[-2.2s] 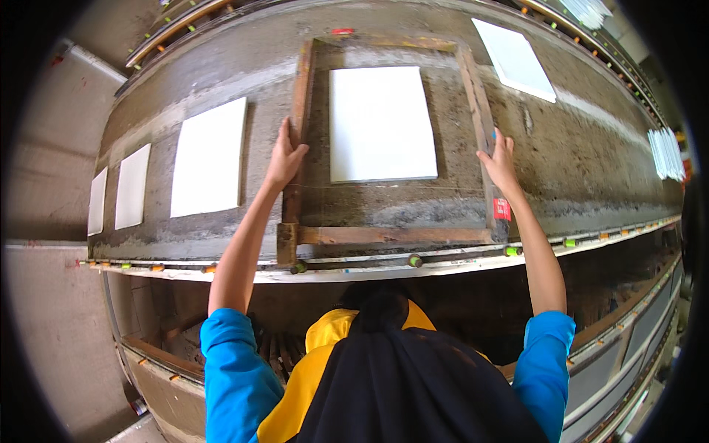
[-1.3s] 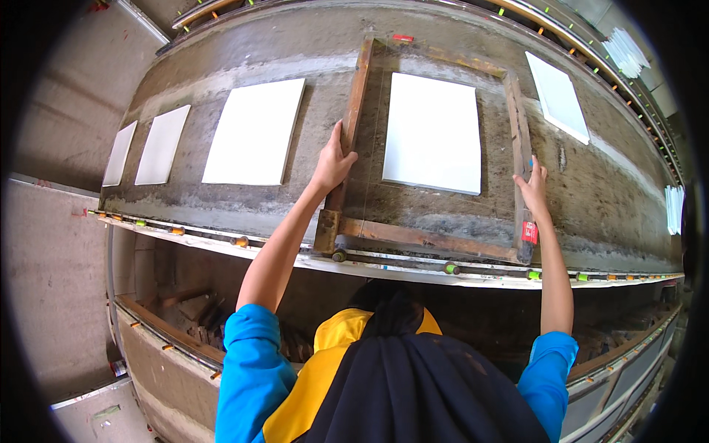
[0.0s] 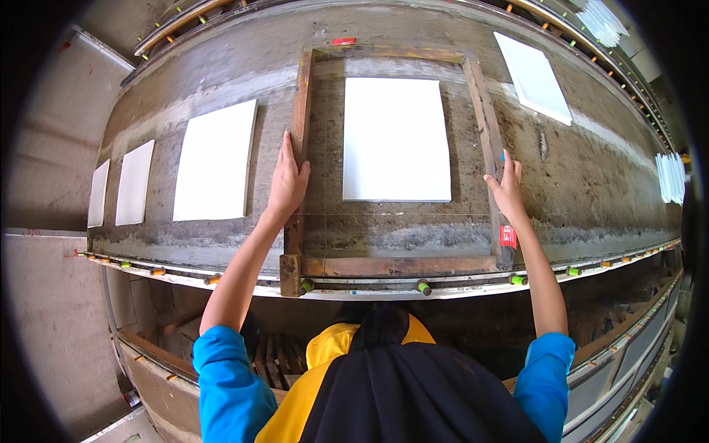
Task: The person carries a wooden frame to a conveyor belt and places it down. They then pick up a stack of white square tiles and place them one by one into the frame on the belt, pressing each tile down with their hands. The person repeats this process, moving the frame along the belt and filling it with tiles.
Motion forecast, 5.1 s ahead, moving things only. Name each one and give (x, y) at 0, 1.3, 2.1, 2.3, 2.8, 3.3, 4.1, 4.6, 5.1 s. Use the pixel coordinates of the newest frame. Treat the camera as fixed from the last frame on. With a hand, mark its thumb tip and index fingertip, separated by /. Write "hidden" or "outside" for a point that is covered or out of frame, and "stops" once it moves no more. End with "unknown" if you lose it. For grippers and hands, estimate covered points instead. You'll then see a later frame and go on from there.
thin stack of white tiles: (395, 138) (383, 133) (379, 145) stops
left hand: (306, 162)/(285, 132) (356, 154)/(331, 116) (359, 165)/(335, 127) (362, 165)/(336, 127) (366, 173)/(340, 132) (360, 163)/(331, 128) (350, 174)/(340, 129) (348, 177)/(341, 147) (347, 178)/(339, 148)
right hand: (487, 176)/(507, 150) (422, 142)/(437, 111) (410, 158)/(430, 126) (409, 158)/(429, 126) (409, 161)/(429, 127) (410, 160)/(431, 127) (410, 162)/(424, 134) (410, 162)/(417, 139) (407, 167)/(414, 142)

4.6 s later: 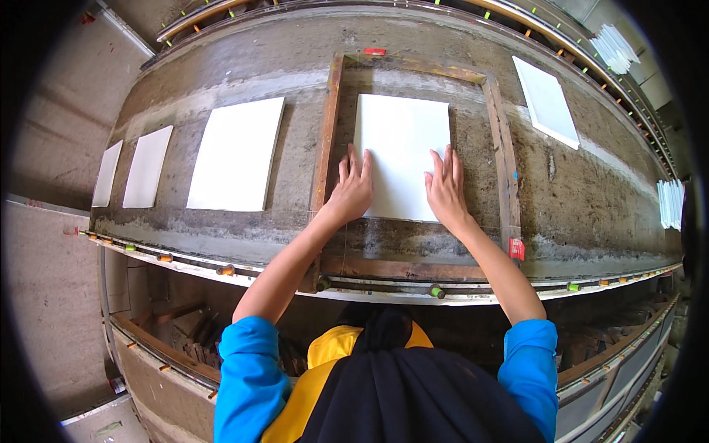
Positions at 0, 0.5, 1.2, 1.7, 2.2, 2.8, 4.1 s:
left hand: (367, 182)/(362, 153) (366, 183)/(361, 153) (403, 190)/(387, 153) (407, 191)/(400, 153) (404, 132)/(384, 101) (407, 190)/(390, 142) (402, 131)/(374, 100)
right hand: (427, 173)/(436, 151) (424, 177)/(433, 154) (411, 188)/(419, 159) (410, 185)/(416, 154) (410, 131)/(419, 103) (416, 171)/(426, 137) (414, 131)/(430, 104)

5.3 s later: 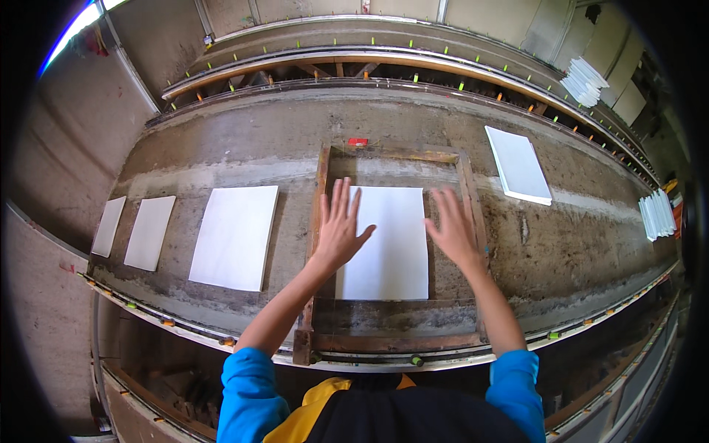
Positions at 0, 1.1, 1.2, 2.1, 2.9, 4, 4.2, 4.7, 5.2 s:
wooden frame: (394, 241) (422, 198) (438, 189) (523, 227) (521, 238) (516, 246) (515, 244) (513, 246) (517, 240)
left hand: (372, 226)/(356, 189) (326, 218)/(303, 191) (337, 209)/(310, 180) (475, 244)/(456, 219) (479, 256)/(459, 235) (475, 260)/(459, 241) (474, 262)/(458, 244) (504, 199)/(485, 181) (479, 190)/(479, 166)
right hand: (427, 221)/(441, 190) (521, 224)/(540, 201) (539, 216)/(557, 192) (571, 245)/(580, 230) (568, 258)/(577, 243) (564, 260)/(571, 244) (563, 261)/(570, 245) (554, 201)/(557, 193) (552, 194)/(556, 187)

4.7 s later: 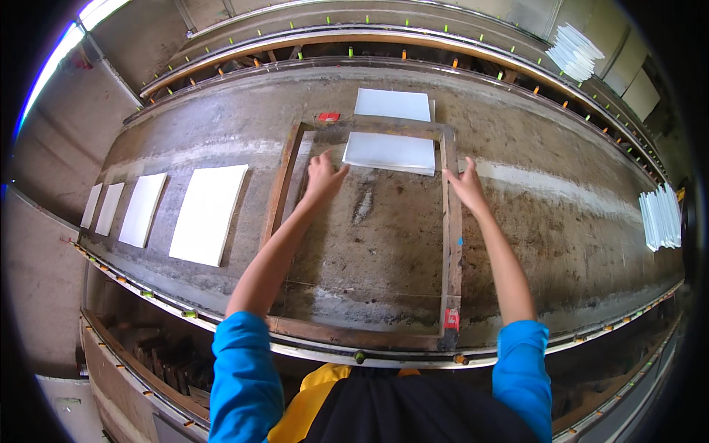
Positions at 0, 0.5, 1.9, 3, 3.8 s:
wooden frame: (368, 227) (367, 219) (294, 200) (292, 205) (295, 209)
thick uneven stack of white tiles: (392, 131) (392, 131) (392, 131) (394, 116) (434, 107)
left hand: (345, 169)/(324, 151) (309, 161)/(296, 136) (220, 172)/(210, 166) (377, 145)/(365, 126) (365, 152)/(354, 132)
right hand: (443, 170)/(466, 163) (446, 162)/(462, 154) (347, 134)/(362, 122) (416, 132)/(433, 138) (453, 141)/(477, 143)

